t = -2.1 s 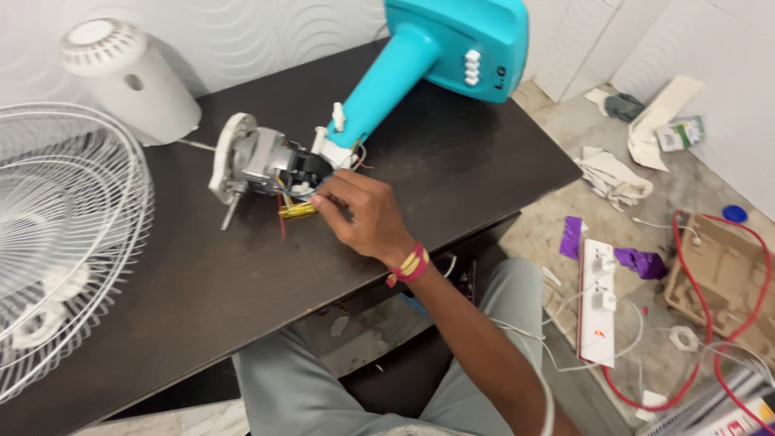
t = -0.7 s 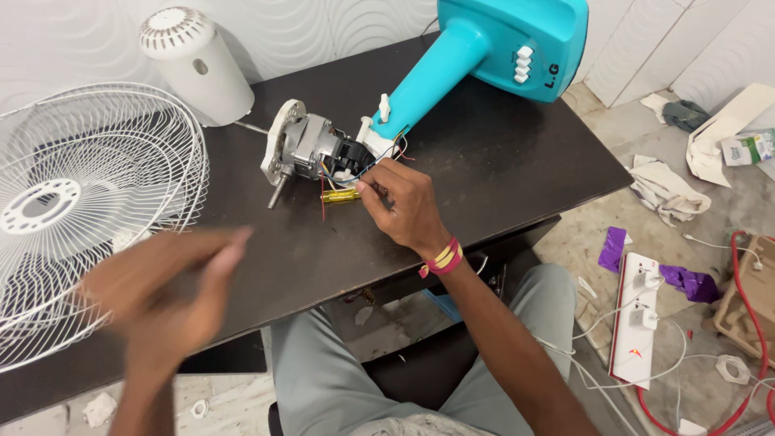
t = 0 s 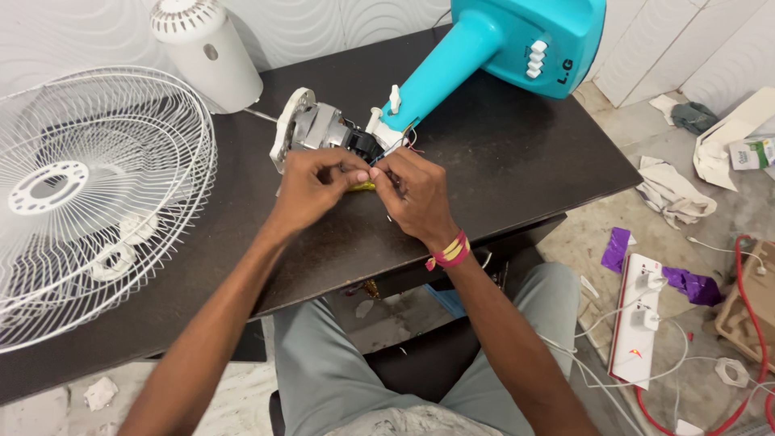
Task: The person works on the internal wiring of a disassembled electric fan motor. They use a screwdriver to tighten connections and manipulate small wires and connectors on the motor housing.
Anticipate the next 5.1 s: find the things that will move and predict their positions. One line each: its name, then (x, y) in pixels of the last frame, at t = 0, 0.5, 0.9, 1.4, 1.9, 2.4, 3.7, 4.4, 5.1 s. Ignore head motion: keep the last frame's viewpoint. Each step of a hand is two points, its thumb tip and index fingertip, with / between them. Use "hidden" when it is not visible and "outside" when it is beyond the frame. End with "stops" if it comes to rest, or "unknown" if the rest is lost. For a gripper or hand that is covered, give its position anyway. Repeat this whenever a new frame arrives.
thin fan wires: (374, 167) (374, 165) (370, 167) (373, 169) (367, 171) (378, 169) (398, 149) (399, 177) (412, 149)
left hand: (365, 175)/(366, 168) (358, 171)/(360, 164) (345, 158)/(349, 159) (347, 157)/(351, 156) (353, 159)/(355, 151) (347, 147)/(347, 142) (350, 161)/(346, 141) (385, 174)/(400, 174) (385, 177)/(408, 159)
right hand: (373, 169)/(379, 173) (395, 146)/(389, 165) (442, 129)/(427, 143) (416, 168)/(423, 141) (380, 162)/(381, 153) (404, 137)/(407, 137) (417, 160)/(410, 162) (402, 198)/(399, 197) (386, 201)/(387, 194)

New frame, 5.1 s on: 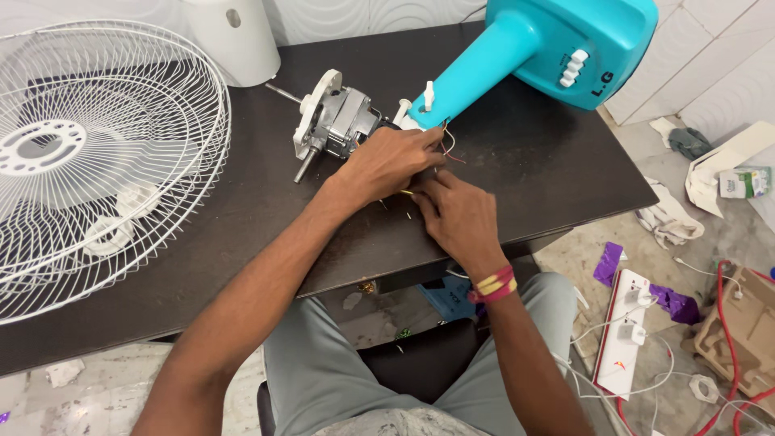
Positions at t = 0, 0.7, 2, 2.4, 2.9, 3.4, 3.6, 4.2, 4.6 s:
yellow-handled screwdriver: (408, 193) (428, 200) (474, 123) (467, 124) (467, 124) (474, 122) (473, 122) (470, 124) (461, 122)
thin fan wires: (447, 148) (446, 150) (446, 180) stops
left hand: (416, 173)/(442, 158) (418, 168)/(428, 164) (425, 173)/(442, 177) stops
right hand: (417, 198)/(419, 191) (444, 209)/(432, 188) (496, 116)/(475, 115) (500, 119)/(474, 125) (499, 120)/(470, 128) (505, 123)/(472, 128) (504, 122)/(471, 129) (496, 124)/(471, 136) (486, 130)/(466, 140)

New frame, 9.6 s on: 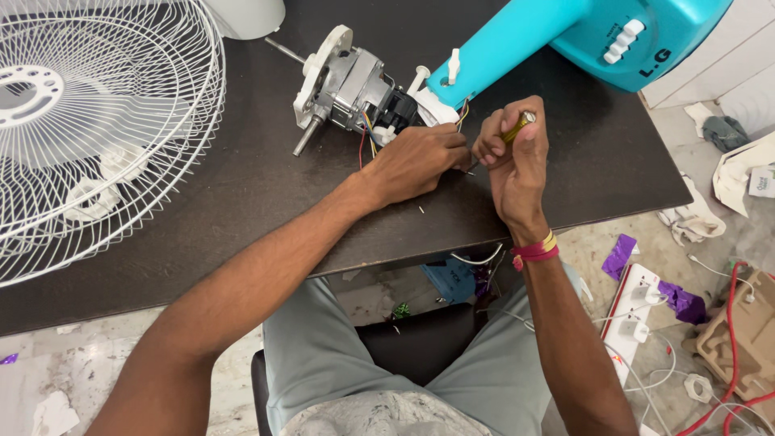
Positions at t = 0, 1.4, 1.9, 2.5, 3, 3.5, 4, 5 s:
yellow-handled screwdriver: (512, 131) (509, 130) (505, 125) (525, 121) (541, 145) (507, 142) (471, 160) (454, 175)
thin fan wires: (466, 171) (466, 172) (467, 172) (467, 174) (468, 177) (469, 166) (468, 149) (465, 146)
left hand: (446, 162)/(458, 165) (445, 162)/(462, 165) (451, 168)/(459, 168) (458, 173)/(458, 165) (460, 176)/(465, 169) (452, 161)/(461, 158) (452, 148)/(460, 141) (460, 144)/(464, 139)
right hand: (538, 126)/(508, 132) (527, 125)/(499, 133) (509, 123)/(488, 129) (510, 107)/(504, 118) (543, 124)/(540, 129) (512, 141)/(524, 136) (476, 158)/(479, 147) (464, 156)/(466, 148)

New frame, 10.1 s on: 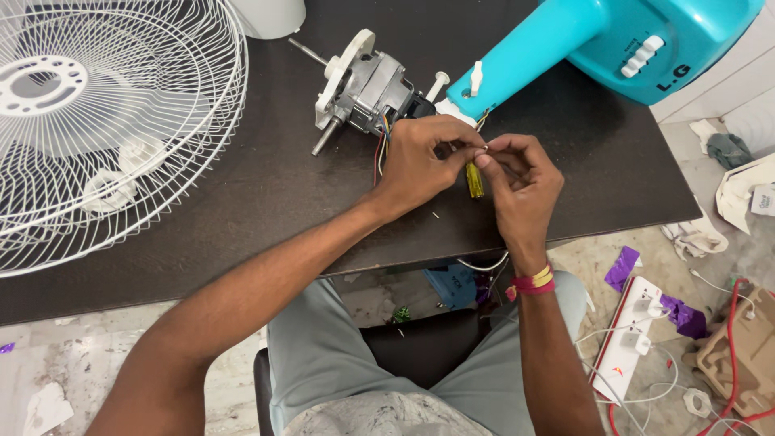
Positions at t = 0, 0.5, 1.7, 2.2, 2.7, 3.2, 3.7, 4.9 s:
yellow-handled screwdriver: (473, 178) (473, 178) (473, 178) (473, 178) (480, 170) (522, 159) (543, 134) (529, 130)
thin fan wires: (486, 149) (486, 153) (484, 155) (487, 154) (472, 156) (466, 173) stops
left hand: (477, 149)/(479, 141) (476, 150)/(479, 148) (474, 157)/(479, 151) (479, 157)/(481, 147) (455, 157)/(478, 151) (461, 167)/(469, 157) (462, 166)/(465, 164) (463, 162)/(459, 166)
right hand: (481, 155)/(491, 145) (494, 147)/(489, 157) (492, 154)/(491, 149) (497, 154)/(499, 154) (484, 165)/(492, 146) (556, 146)/(544, 150) (624, 98)/(571, 115) (551, 112)/(526, 143)

